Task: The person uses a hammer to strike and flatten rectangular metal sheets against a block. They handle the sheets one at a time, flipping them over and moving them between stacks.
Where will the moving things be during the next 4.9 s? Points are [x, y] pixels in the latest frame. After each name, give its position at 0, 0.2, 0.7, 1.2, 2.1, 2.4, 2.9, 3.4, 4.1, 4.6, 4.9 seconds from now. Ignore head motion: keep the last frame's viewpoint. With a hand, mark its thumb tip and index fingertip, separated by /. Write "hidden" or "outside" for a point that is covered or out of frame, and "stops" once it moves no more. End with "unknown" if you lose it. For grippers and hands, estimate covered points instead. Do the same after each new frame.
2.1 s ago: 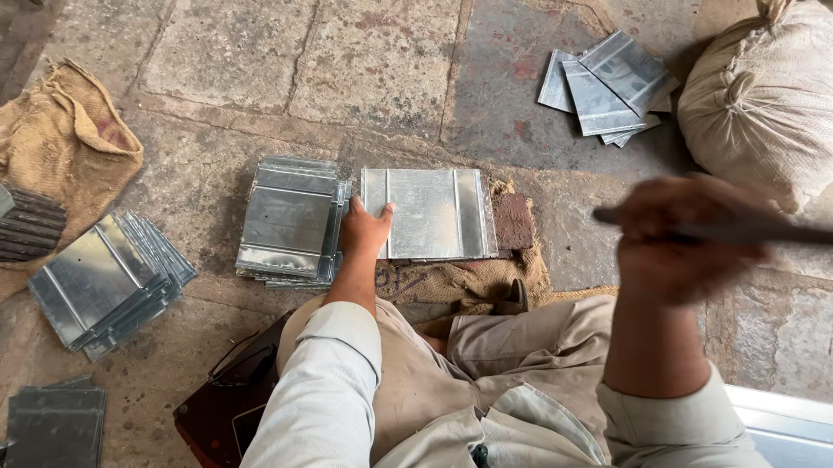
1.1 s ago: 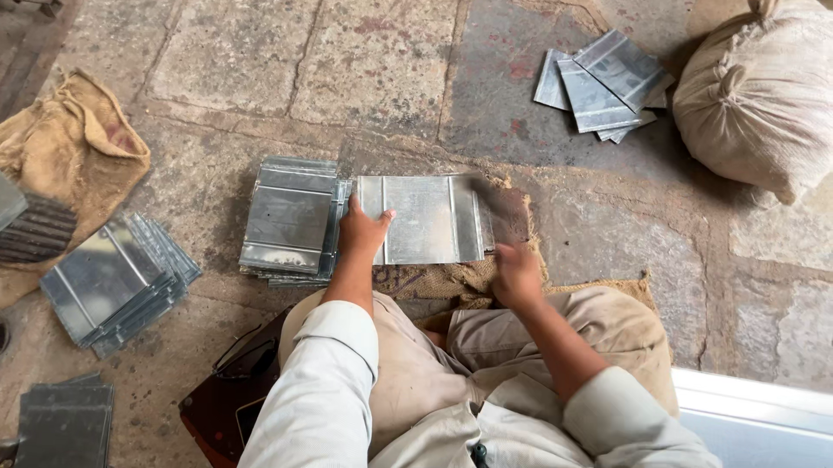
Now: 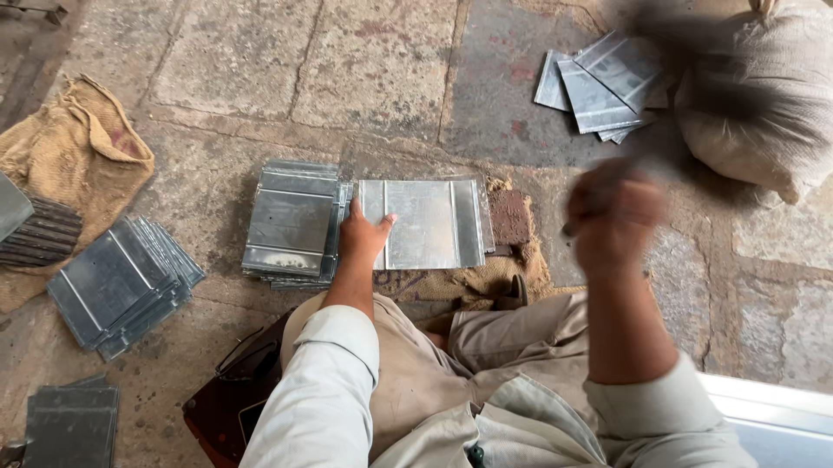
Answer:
dark steel hammer: [657, 146] [714, 297] [661, 137] [502, 207] [656, 146] [542, 223] [740, 201] [525, 154] [529, 148] [479, 220] [492, 198]
right hand: [631, 199]/[589, 192] [670, 284]/[615, 243] [641, 175]/[607, 184] [506, 224]/[507, 244] [620, 196]/[589, 198] [528, 231]/[513, 249] [663, 232]/[616, 214] [532, 188]/[527, 207] [531, 187]/[527, 206] [491, 223]/[495, 234] [498, 219]/[497, 229]

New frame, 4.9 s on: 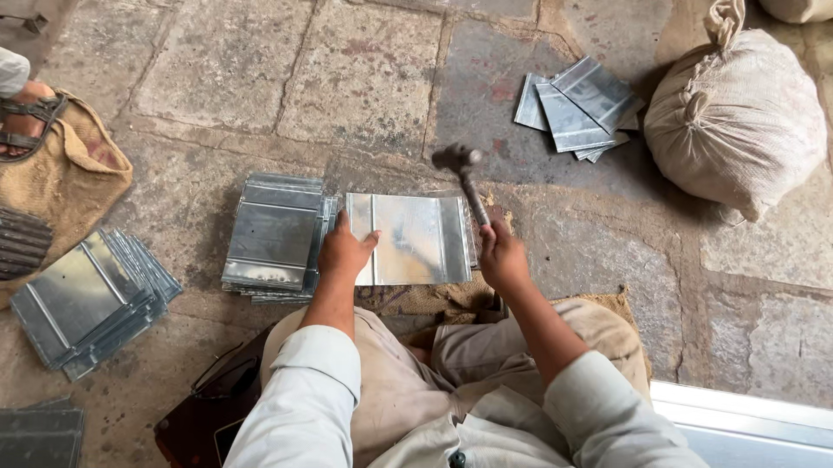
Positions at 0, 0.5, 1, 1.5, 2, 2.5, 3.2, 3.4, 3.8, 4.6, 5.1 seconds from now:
dark steel hammer: [479, 212] [555, 192] [496, 220] [483, 238] [494, 231] [522, 218] [488, 242] [516, 206] [486, 246] [526, 204] [509, 221]
left hand: [379, 238]/[341, 215] [365, 228]/[348, 210] [364, 228]/[337, 198] [361, 226]/[341, 200] [359, 226]/[340, 202] [358, 222]/[341, 201] [355, 221]/[342, 201] [354, 218]/[339, 200] [354, 218]/[343, 199] stops
right hand: [484, 232]/[484, 241] [543, 216]/[545, 209] [492, 227]/[497, 220] [482, 235]/[485, 221] [490, 236]/[494, 226] [510, 229]/[512, 215] [492, 246]/[496, 233] [511, 226]/[514, 231] [490, 247]/[491, 233] [522, 226]/[529, 210] [506, 239]/[515, 223]

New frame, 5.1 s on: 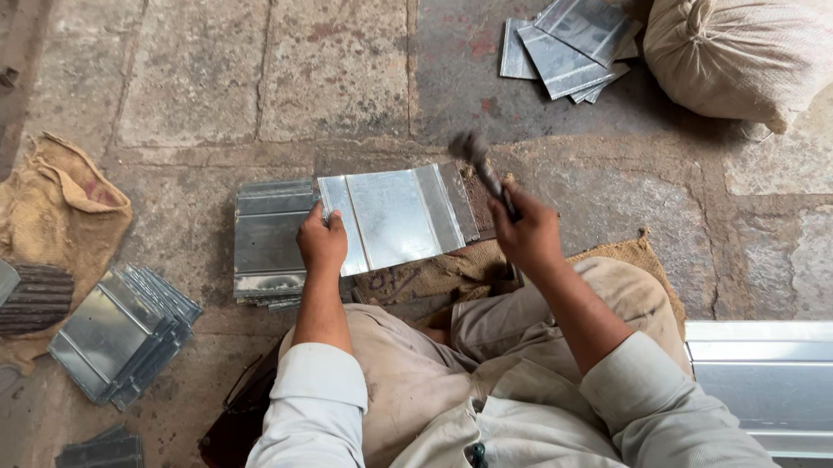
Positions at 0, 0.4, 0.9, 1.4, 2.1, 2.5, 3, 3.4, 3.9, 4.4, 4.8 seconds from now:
dark steel hammer: [496, 190] [487, 220] [523, 205] [523, 184] [501, 222] [511, 188] [503, 202] [487, 229] [485, 249] [496, 243] [521, 249]
left hand: [337, 217]/[328, 205] [337, 215]/[325, 201] [334, 216]/[327, 203] [331, 214]/[324, 202] [333, 214]/[328, 206] [331, 214]/[326, 208] [328, 212]/[323, 209] [327, 212]/[317, 210] [327, 212]/[321, 208] [325, 211]/[321, 207] [349, 226]/[345, 222]
right hand: [497, 209]/[503, 190] [485, 228]/[489, 212] [510, 220]/[512, 213] [516, 206]/[520, 181] [493, 234]/[498, 214] [513, 217]/[513, 207] [504, 222]/[510, 202] [486, 243]/[491, 229] [486, 258]/[491, 242] [495, 256]/[500, 245] [508, 246]/[512, 257]

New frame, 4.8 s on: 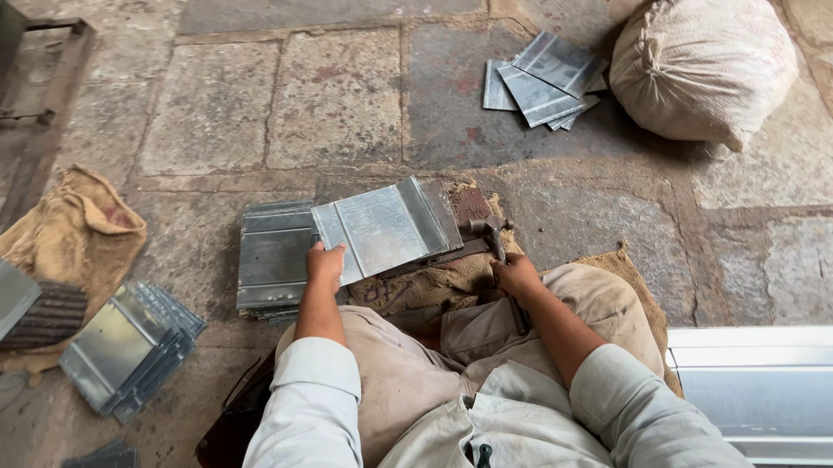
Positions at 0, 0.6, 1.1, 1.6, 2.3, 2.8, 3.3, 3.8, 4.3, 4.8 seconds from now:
dark steel hammer: [502, 261] [499, 220] [475, 209] [467, 215] [510, 262] [509, 263] [515, 262] [519, 264] [529, 213] [624, 177]
ribbed rectangular metal sheet: [385, 230] [386, 253] [389, 251] [390, 249] [384, 204] [410, 219] [415, 210] [409, 225] [412, 233] [408, 237]
left hand: [344, 241]/[340, 238] [341, 256]/[336, 255] [344, 256]/[336, 251] [345, 257]/[333, 252] [344, 232]/[343, 231] [369, 248]/[335, 245] [388, 240]/[373, 238] [365, 236]/[353, 235] [381, 230]/[357, 243] [385, 233]/[345, 229]
right hand: [489, 259]/[494, 270] [502, 239]/[508, 225] [478, 225]/[480, 222] [470, 232]/[473, 210] [499, 262]/[501, 268] [494, 261]/[499, 269] [498, 262]/[506, 266] [502, 265]/[510, 268] [525, 224]/[529, 228] [534, 169]/[526, 157]

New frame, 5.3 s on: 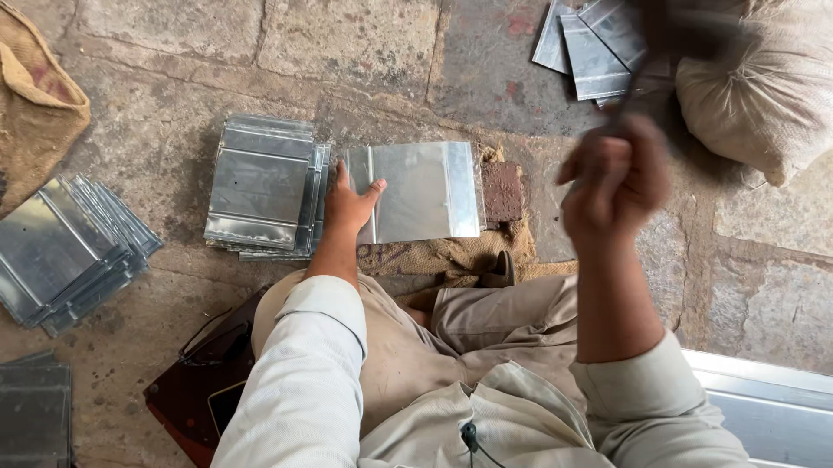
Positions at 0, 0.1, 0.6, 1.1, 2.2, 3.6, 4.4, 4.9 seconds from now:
dark steel hammer: [634, 94] [708, 140] [545, 104] [488, 176] [756, 221] [748, 252] [509, 229] [789, 264]
right hand: [601, 149]/[586, 130] [636, 180]/[623, 139] [545, 141]/[537, 149] [497, 193]/[497, 197] [648, 194]/[667, 185] [614, 221]/[615, 198] [522, 237]/[516, 227] [724, 270]/[710, 231]

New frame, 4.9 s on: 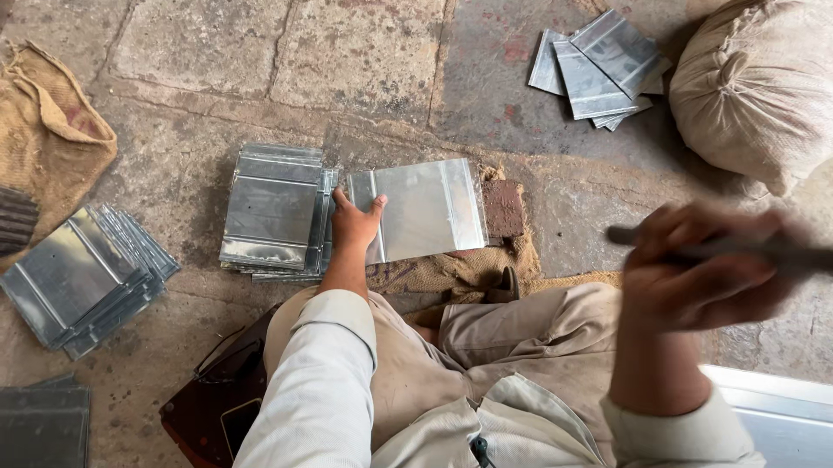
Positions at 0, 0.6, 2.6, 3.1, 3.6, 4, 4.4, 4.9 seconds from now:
dark steel hammer: [774, 254] [765, 160] [656, 161] [499, 231] [568, 276] [557, 196] [481, 254] [583, 278]
left hand: [385, 199]/[336, 188] [387, 198]/[336, 190] [379, 195]/[337, 190] [378, 195]/[334, 189] [378, 199]/[335, 194] [370, 196]/[326, 193] stops
right hand: [714, 262]/[698, 226] [687, 226]/[679, 195] [608, 204]/[591, 202] [495, 246]/[505, 260] [529, 254]/[528, 248] [550, 224]/[549, 233] [491, 263]/[494, 268] [547, 284]/[541, 275]

